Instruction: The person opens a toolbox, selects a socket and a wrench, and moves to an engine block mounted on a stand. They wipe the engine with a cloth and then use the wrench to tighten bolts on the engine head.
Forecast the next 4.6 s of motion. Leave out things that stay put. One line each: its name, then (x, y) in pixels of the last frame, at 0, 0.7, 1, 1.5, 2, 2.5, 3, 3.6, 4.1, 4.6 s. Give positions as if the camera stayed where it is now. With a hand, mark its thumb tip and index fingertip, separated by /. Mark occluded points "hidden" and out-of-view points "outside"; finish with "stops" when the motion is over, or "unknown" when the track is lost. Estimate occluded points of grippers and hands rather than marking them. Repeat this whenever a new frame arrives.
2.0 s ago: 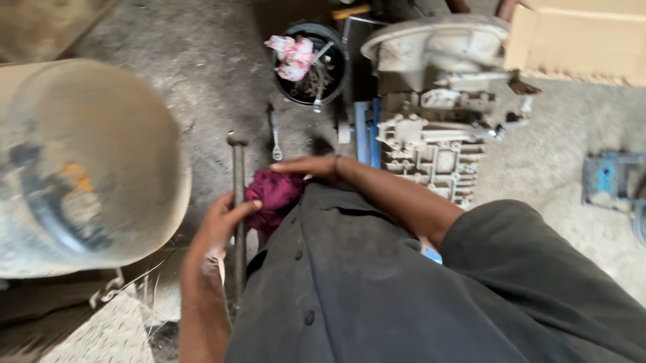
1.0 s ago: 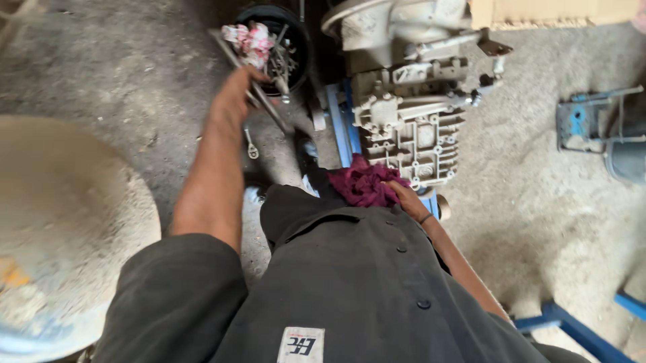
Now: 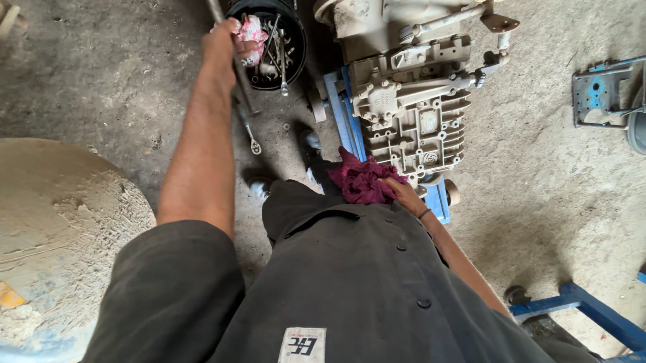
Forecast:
magenta cloth: (365, 180) (366, 181) (365, 181) (361, 165) (331, 173) (392, 272) (321, 164) (365, 215) (426, 247) (413, 210)
thick dark steel rod: (233, 55) (267, 88) (279, 60) (279, 60) hidden hidden hidden hidden hidden hidden
left hand: (237, 7)/(247, 23) (273, 97)/(277, 93) (281, 62)/(280, 65) (306, 130)/(310, 133) (343, 169)/(351, 152) (383, 312)/(407, 282) (328, 172)/(328, 149) (360, 236)/(358, 230) (453, 315)/(463, 273) (409, 278)/(398, 234)
right hand: (376, 194)/(371, 174) (381, 187)/(371, 174) (377, 185)/(370, 178) (360, 162)/(361, 154) (312, 217)/(344, 158) (396, 222)/(364, 177) (389, 272)/(342, 210) (396, 211)/(356, 217) (431, 213)/(382, 192) (413, 208)/(402, 191)

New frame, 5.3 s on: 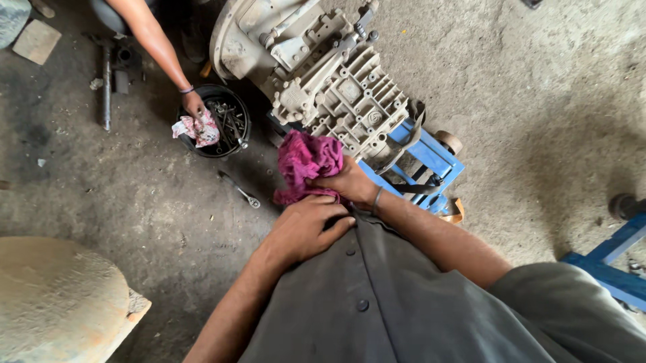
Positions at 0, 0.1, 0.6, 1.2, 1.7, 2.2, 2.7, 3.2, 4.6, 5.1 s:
magenta cloth: (308, 164) (310, 163) (316, 169) (319, 191) (377, 202) (286, 148) (313, 171) (332, 179) (298, 189) (311, 185)
left hand: (350, 227)/(345, 220) (355, 226)/(348, 217) (360, 228)/(348, 224) (317, 192)/(319, 177) (360, 229)/(360, 192) (286, 156)/(271, 140) (329, 166)/(329, 161) (370, 162)/(369, 151) (307, 187)/(311, 174) (321, 202)/(300, 175)
right hand: (311, 183)/(308, 160) (314, 178)/(314, 159) (329, 182)/(324, 162) (324, 234)/(309, 197) (350, 157)/(317, 161) (339, 165)/(295, 167) (327, 165)/(306, 184) (368, 142)/(341, 156) (346, 172)/(335, 162) (334, 199)/(322, 184)

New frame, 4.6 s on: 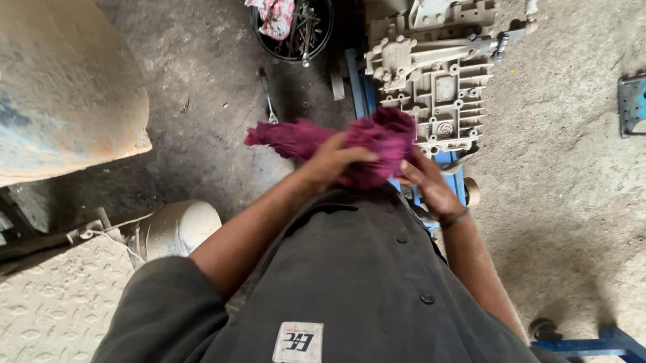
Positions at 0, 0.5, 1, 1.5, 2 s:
magenta cloth: (353, 146) (371, 153) (357, 167) (323, 170) (300, 193)
left hand: (369, 152)/(375, 142) (376, 176)/(372, 137) (341, 140)/(349, 136) (318, 163)/(305, 160) (296, 211)/(295, 207)
right hand: (406, 164)/(401, 147) (377, 178)/(375, 157) (372, 173)/(363, 156) (391, 173)/(388, 170) (407, 141)/(416, 136)

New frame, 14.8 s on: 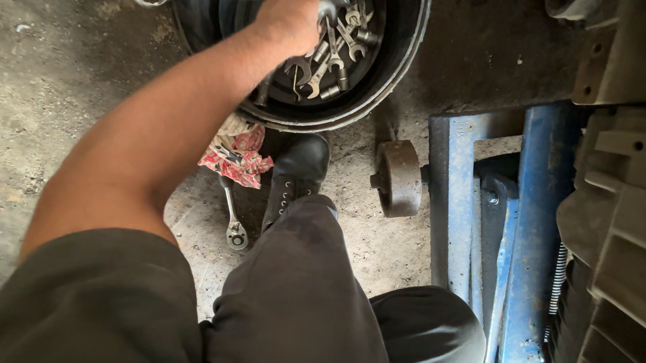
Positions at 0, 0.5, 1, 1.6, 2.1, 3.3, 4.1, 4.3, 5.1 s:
steel socket wrench bar: (327, 15) (326, 55) hidden hidden hidden hidden hidden hidden hidden
offset ring spanner: hidden hidden hidden hidden hidden (254, 52) hidden hidden outside
left hand: (309, 32)/(311, 16) (324, 24)/(330, 23) (313, 96)/(311, 91) (300, 83)/(303, 84) (308, 79)/(312, 84) (246, 40)/(255, 29) unknown

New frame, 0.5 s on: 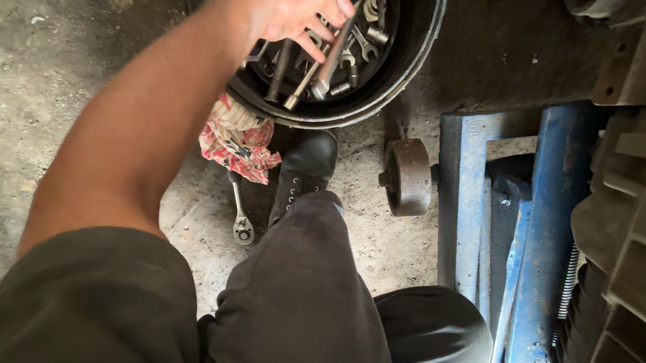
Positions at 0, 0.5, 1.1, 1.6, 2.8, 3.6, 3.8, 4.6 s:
offset ring spanner: hidden hidden hidden hidden (264, 46) hidden hidden outside
left hand: (336, 19)/(341, 18) (322, 92)/(321, 87) (309, 78)/(312, 80) (318, 75)/(321, 80) (256, 34)/(266, 23) unknown

